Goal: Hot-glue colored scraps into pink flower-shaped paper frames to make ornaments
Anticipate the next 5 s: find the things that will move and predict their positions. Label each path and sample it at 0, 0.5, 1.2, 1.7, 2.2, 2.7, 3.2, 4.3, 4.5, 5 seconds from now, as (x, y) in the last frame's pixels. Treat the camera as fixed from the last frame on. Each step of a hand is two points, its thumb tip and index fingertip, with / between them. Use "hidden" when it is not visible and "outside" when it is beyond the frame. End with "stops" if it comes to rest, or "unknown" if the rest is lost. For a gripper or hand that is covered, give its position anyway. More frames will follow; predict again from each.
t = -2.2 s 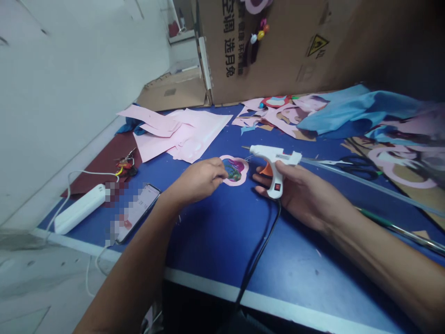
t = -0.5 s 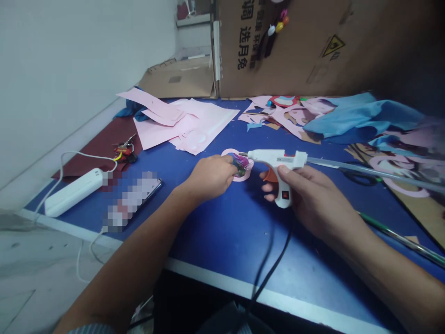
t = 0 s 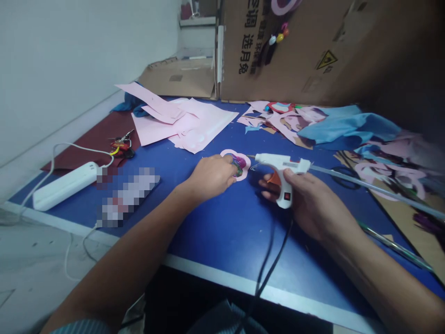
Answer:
white hot glue gun: (282, 167) (276, 159) (273, 159) (274, 159) (274, 160) (273, 156) (271, 155) (285, 180) (277, 185) (265, 182)
left hand: (232, 178)/(232, 177) (235, 179)/(244, 176) (232, 178)/(243, 178) (222, 171)/(228, 176) (219, 173)/(225, 178) (226, 175)/(224, 178) (227, 177)/(226, 177) (228, 172)/(227, 177) (228, 172)/(228, 176) (228, 172)/(231, 176)
right hand: (278, 168)/(274, 173) (274, 158)/(267, 162) (272, 157)/(262, 159) (272, 158)/(259, 158) (270, 158)/(257, 157) (273, 155)/(264, 152) (271, 154)/(262, 151) (278, 180)/(272, 195) (268, 187)/(268, 201) (256, 185)/(258, 197)

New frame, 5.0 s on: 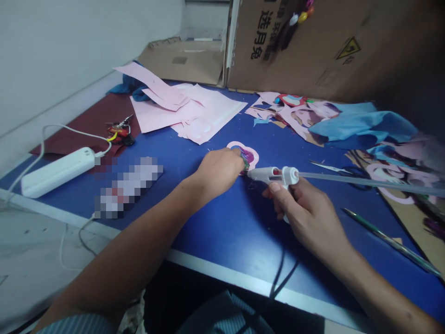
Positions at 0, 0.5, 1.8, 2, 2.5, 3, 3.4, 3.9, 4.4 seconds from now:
white hot glue gun: (277, 178) (276, 177) (277, 178) (279, 178) (295, 180) (301, 177) (302, 178) (305, 177) (307, 176)
left hand: (234, 166)/(237, 170) (235, 166)/(237, 170) (235, 166)/(236, 168) (235, 165)/(235, 168) (234, 167)/(236, 171) (236, 169)/(234, 171) (238, 168)/(236, 168) (243, 168)/(238, 166) (244, 166)/(237, 163)
right hand: (268, 180)/(267, 193) (267, 180)/(267, 196) (268, 181)/(268, 196) (269, 182)/(269, 195) (286, 181)/(283, 202) (292, 177)/(285, 197) (292, 177)/(285, 199) (295, 176)/(287, 197) (297, 176)/(289, 197)

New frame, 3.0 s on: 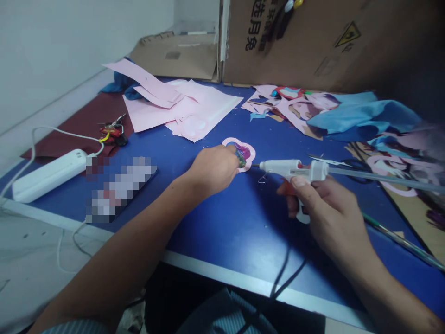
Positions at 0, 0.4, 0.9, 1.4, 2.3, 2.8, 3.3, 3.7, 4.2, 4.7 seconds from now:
white hot glue gun: (298, 173) (298, 174) (301, 172) (303, 171) (304, 170) stops
left hand: (232, 166)/(231, 168) (234, 165)/(232, 166) (240, 165)/(234, 163) (240, 163)/(233, 160) (231, 164)/(232, 166) (239, 169)/(237, 172) (234, 164)/(239, 170) (223, 151)/(235, 146) (220, 146)/(230, 137) (219, 151)/(228, 157)
right hand: (288, 174)/(281, 194) (287, 173)/(282, 196) (291, 172)/(284, 194) (293, 172)/(286, 193) (294, 171)/(287, 193) (293, 171)/(288, 196) (293, 172)/(285, 193) (296, 171)/(287, 192) stops

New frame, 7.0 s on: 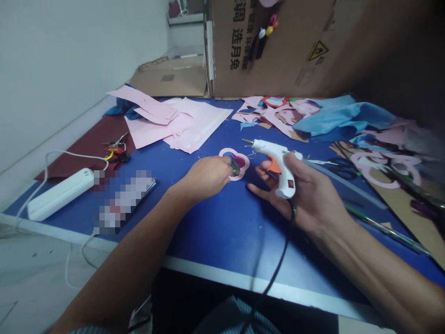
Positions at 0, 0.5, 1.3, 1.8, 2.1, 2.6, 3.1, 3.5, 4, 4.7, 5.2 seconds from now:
white hot glue gun: (280, 160) (270, 156) (270, 153) (279, 171) (271, 181) (260, 178) (260, 177) (260, 176) (264, 177) (283, 177) (292, 172)
right hand: (281, 154)/(269, 155) (276, 150)/(264, 155) (275, 147)/(264, 153) (271, 168)/(267, 177) (260, 182)/(262, 196) (251, 180)/(256, 196) (251, 180)/(258, 196) (252, 181)/(260, 197) (255, 179)/(263, 197) (272, 178)/(277, 198) (282, 171)/(282, 193)

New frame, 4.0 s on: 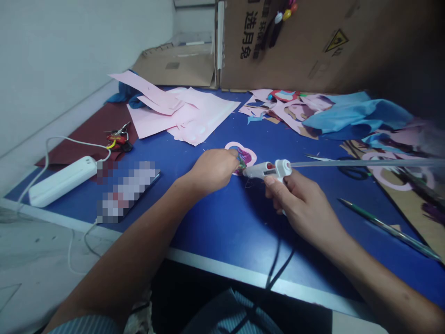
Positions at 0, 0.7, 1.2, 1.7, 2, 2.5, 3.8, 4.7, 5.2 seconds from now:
white hot glue gun: (273, 172) (294, 173) (304, 168) (305, 166) (306, 166) (312, 163) stops
left hand: (231, 167)/(231, 171) (231, 169)/(231, 170) (232, 167)/(233, 171) (237, 167)/(233, 171) (235, 167)/(233, 171) (231, 158)/(233, 152) (240, 166)/(236, 141) (234, 166)/(225, 139) (240, 169)/(232, 141)
right hand: (264, 174)/(270, 193) (283, 173)/(285, 194) (293, 166)/(291, 189) (295, 165)/(291, 188) (297, 165)/(292, 189) (299, 163)/(295, 186) (303, 162)/(296, 185) stops

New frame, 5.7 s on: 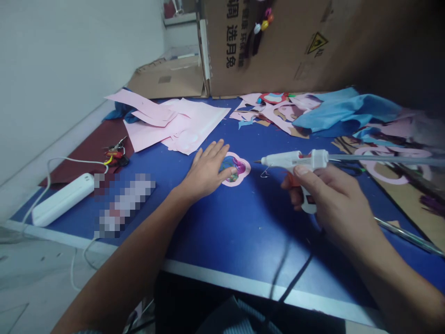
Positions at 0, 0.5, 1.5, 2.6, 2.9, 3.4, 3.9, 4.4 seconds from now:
left hand: (233, 170)/(231, 149) (236, 180)/(246, 177) (224, 171)/(221, 149) (222, 167)/(221, 164) (219, 168)/(226, 163) (218, 169)/(225, 169) (222, 185)/(230, 184) (229, 180)/(232, 176)

